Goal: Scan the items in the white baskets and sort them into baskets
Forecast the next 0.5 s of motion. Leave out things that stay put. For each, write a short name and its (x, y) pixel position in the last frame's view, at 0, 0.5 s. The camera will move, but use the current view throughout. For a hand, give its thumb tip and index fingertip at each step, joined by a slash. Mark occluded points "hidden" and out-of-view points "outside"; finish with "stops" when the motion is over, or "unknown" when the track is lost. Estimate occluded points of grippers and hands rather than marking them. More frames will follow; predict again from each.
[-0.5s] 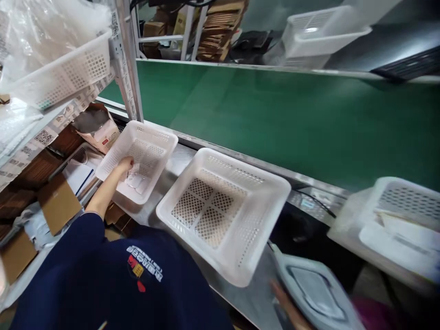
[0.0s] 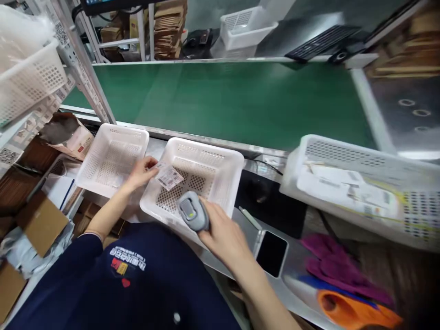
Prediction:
gray handheld barcode scanner: (193, 211) (210, 236)
small labeled clear packet: (168, 176) (179, 203)
left hand: (155, 170)/(155, 165) (127, 186)/(127, 178)
right hand: (202, 225)/(195, 198) (211, 245)/(209, 225)

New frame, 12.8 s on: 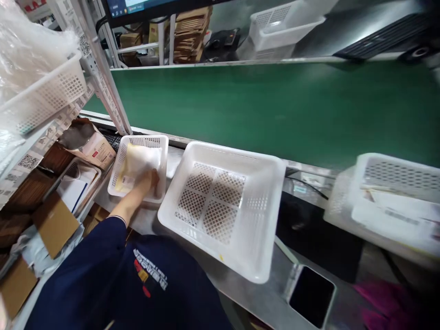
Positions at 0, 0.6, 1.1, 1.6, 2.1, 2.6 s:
gray handheld barcode scanner: hidden hidden hidden (268, 229) (252, 252) (261, 275)
large white plastic basket: (221, 206) (221, 206) (221, 206) (221, 206) (215, 197) (218, 202)
small labeled clear packet: hidden (150, 158) (167, 159) (189, 160) (199, 196) (199, 196)

